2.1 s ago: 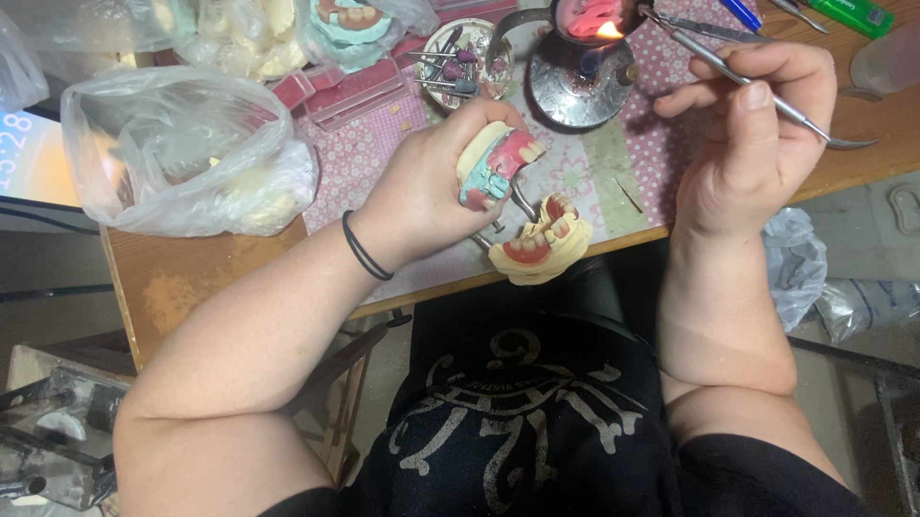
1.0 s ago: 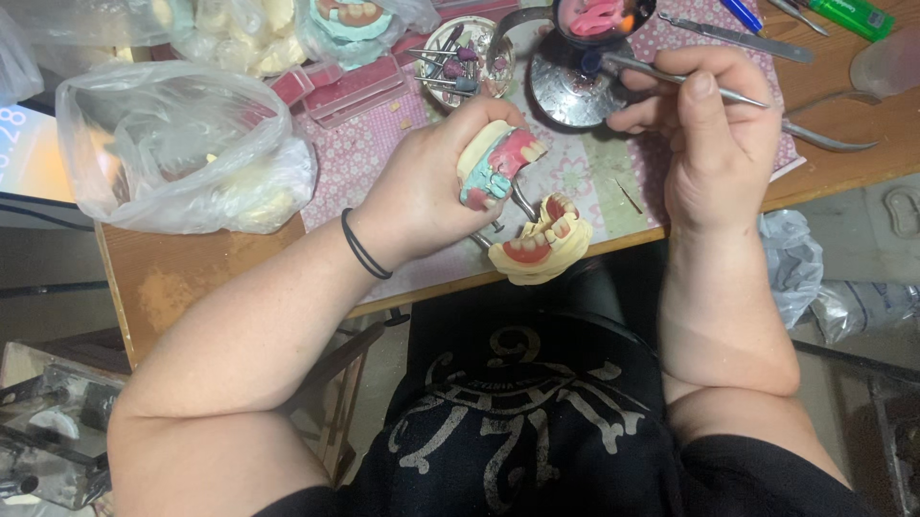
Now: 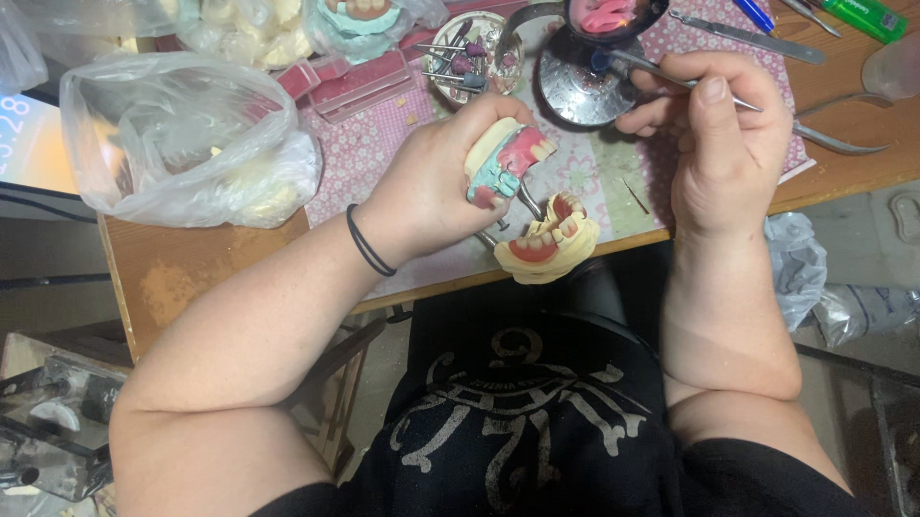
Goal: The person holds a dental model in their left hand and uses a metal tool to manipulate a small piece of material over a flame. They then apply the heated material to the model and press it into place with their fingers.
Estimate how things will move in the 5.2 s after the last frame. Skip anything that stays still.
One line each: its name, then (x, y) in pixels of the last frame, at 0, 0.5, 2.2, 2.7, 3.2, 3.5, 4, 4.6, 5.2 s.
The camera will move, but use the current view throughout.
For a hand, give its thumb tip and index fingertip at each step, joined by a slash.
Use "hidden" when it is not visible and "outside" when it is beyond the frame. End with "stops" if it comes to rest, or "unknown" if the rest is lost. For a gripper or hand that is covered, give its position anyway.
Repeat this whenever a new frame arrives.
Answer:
metal wax spatula: (683, 82) (682, 82) hidden hidden outside outside (719, 57) (782, 32) (783, 14)

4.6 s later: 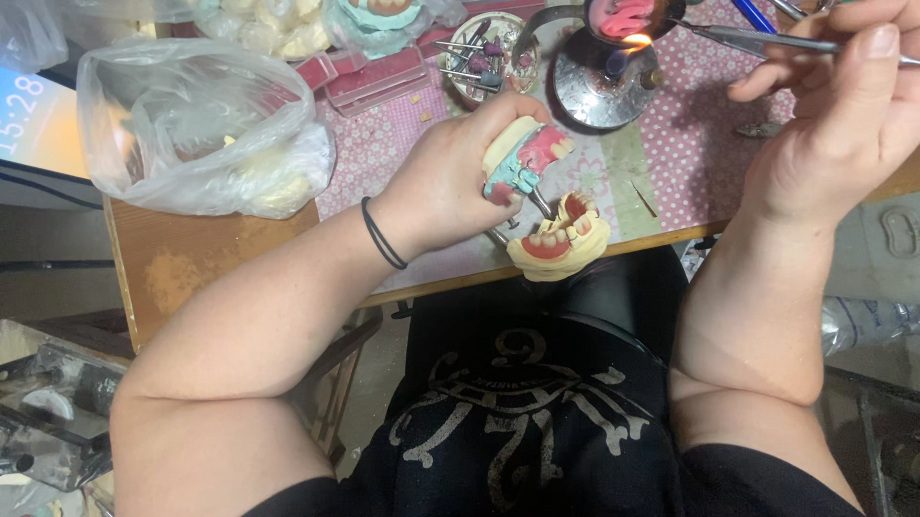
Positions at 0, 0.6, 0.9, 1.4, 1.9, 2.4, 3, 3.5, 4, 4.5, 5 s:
dental model on hinged articulator: (535, 191) (535, 192) (536, 191) (536, 193) (538, 191) (536, 190) (536, 192) (531, 181) (524, 172) (524, 172) (528, 185)
metal wax spatula: (798, 43) (799, 26) (720, 28) (780, 90) (750, 74) (825, 106) (777, 112) (782, 117) (774, 119) (758, 116) (819, 32)
round metal spirit burner: (601, 80) (601, 80) (608, 81) (610, 112) (610, 112) (618, 108) stops
left hand: (506, 196)/(543, 127) (521, 185)/(542, 126) (516, 186)/(543, 124) (507, 189)/(545, 132) (536, 190)/(554, 133) (528, 198)/(555, 133) (518, 194)/(545, 130) (531, 183)/(536, 124) (530, 179)/(529, 115) (531, 178)/(528, 121) (529, 184)/(530, 131)
right hand: (881, 39)/(838, 25) (826, 27)/(799, 29) (728, 50)/(731, 60) (745, 108)/(765, 117) (709, 101)/(736, 104) (826, 108)/(831, 76) (841, 123)/(786, 114) (868, 105)/(794, 122) (854, 105)/(785, 121) (799, 111)/(758, 112) (802, 41)/(802, 33)

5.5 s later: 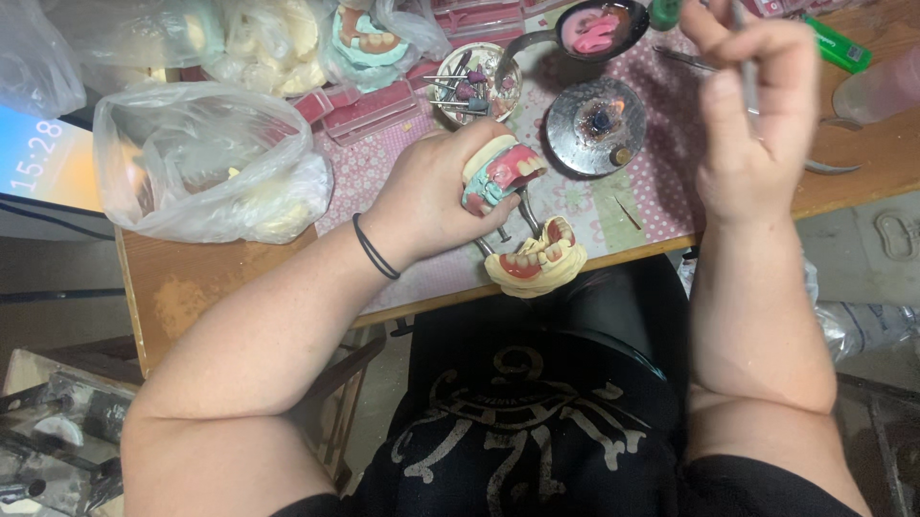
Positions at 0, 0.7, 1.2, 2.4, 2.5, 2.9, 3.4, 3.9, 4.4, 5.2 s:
metal wax spatula: (747, 60) (701, 134) (733, 53) (647, 176) (637, 194) (622, 215) (732, 135) (714, 67) (621, 217) (609, 238)
left hand: (512, 202)/(510, 152) (487, 207)/(514, 150) (513, 205)/(516, 153) (510, 207)/(515, 153) (511, 208)/(517, 153) (506, 205)/(516, 150) (510, 204)/(517, 149) (511, 204)/(515, 147) (503, 203)/(517, 146) (503, 204)/(517, 152)
right hand: (727, 73)/(728, 61) (725, 126)/(702, 129) (769, 39)/(741, 45) (715, 180)/(668, 165) (683, 204)/(641, 190) (657, 233)/(627, 211) (751, 141)/(730, 134) (746, 54)/(716, 56) (652, 244)/(622, 212) (618, 277)/(602, 237)

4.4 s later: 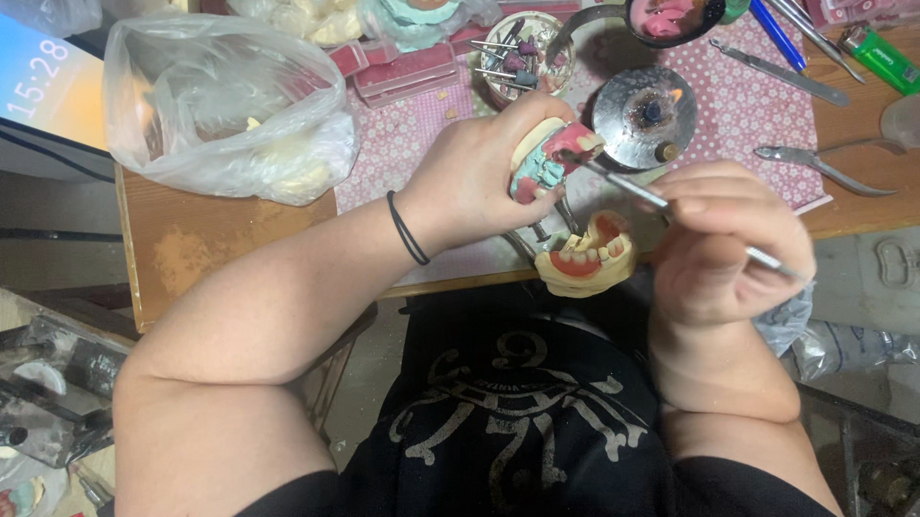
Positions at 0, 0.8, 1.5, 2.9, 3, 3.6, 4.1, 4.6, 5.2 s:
metal wax spatula: (687, 217) (674, 238) (799, 72) (678, 220) (682, 225) (683, 239) (690, 240) (809, 68) (709, 209)
right hand: (723, 250)/(686, 212) (684, 281)/(661, 236) (842, 61)/(794, 55) (701, 247)/(662, 210) (709, 251)/(668, 215) (707, 265)/(669, 229) (710, 270)/(675, 229) (850, 57)/(799, 50) (746, 236)/(706, 203)

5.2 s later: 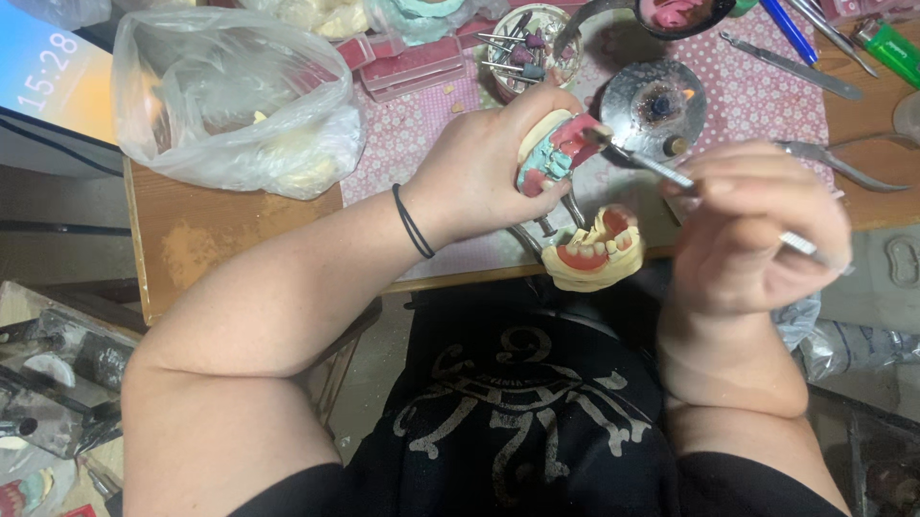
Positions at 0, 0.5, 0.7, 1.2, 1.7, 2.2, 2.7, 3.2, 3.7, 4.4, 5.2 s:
metal wax spatula: (719, 201) (689, 216) (690, 211) (689, 235) (694, 234) (676, 248) (691, 242) (691, 242) (685, 239) (859, 89) (805, 123)
left hand: (553, 181)/(575, 124) (548, 182)/(577, 121) (548, 182)/(578, 121) (550, 184)/(575, 121) (555, 183)/(576, 127) (547, 183)/(574, 123) (554, 184)/(573, 124) (555, 182)/(575, 123) (555, 182)/(574, 122) (560, 183)/(576, 126) (528, 174)/(579, 127)
right hand: (756, 228)/(716, 195) (699, 246)/(669, 205) (703, 243)/(669, 203) (705, 266)/(671, 229) (715, 272)/(679, 233) (696, 293)/(666, 245) (706, 289)/(677, 240) (699, 276)/(677, 229) (689, 280)/(667, 229) (893, 87)/(855, 70) (801, 126)/(793, 121)

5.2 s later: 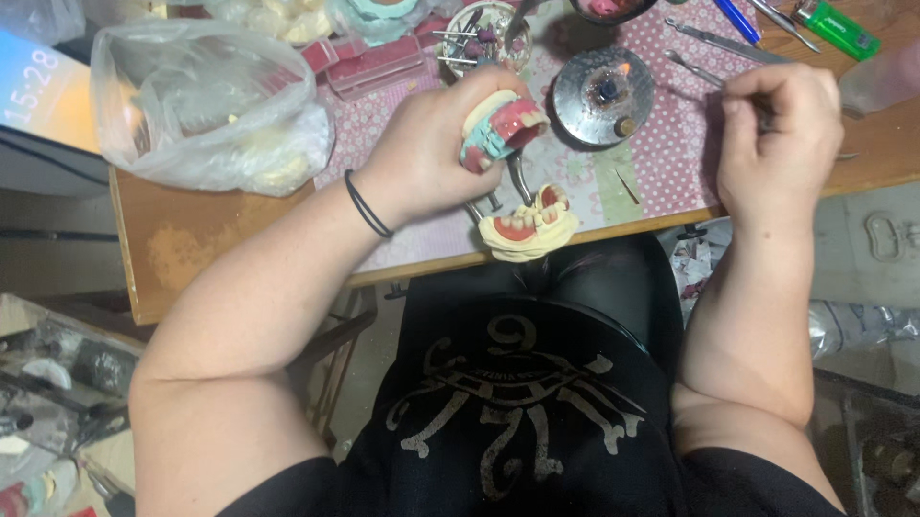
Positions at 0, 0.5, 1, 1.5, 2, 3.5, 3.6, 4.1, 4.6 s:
dental model on hinged articulator: (510, 162) (375, 203) (343, 207) (355, 198) (410, 175) (451, 196) (452, 196) (458, 197) (464, 195)
metal wax spatula: (747, 98) (713, 97) (698, 92) stops
small artificial tooth: (419, 102) (419, 102) (419, 102) (428, 114) (500, 182) (448, 197) (449, 198) (448, 196) (449, 190)
left hand: (481, 157)/(523, 109) (364, 211)/(369, 145) (338, 206)/(325, 149) (336, 204)/(339, 139) (386, 173)/(411, 109) (465, 183)/(453, 131) (467, 183)/(453, 131) (456, 182)/(450, 137) (452, 193)/(454, 133)
right hand: (740, 100)/(732, 95) (739, 97)/(730, 108) (453, 141)/(448, 133) (443, 112)/(467, 120) (514, 185)/(518, 182) (459, 199)/(467, 196) (461, 200)/(468, 196) (456, 191)/(464, 193) (462, 194)/(487, 188)

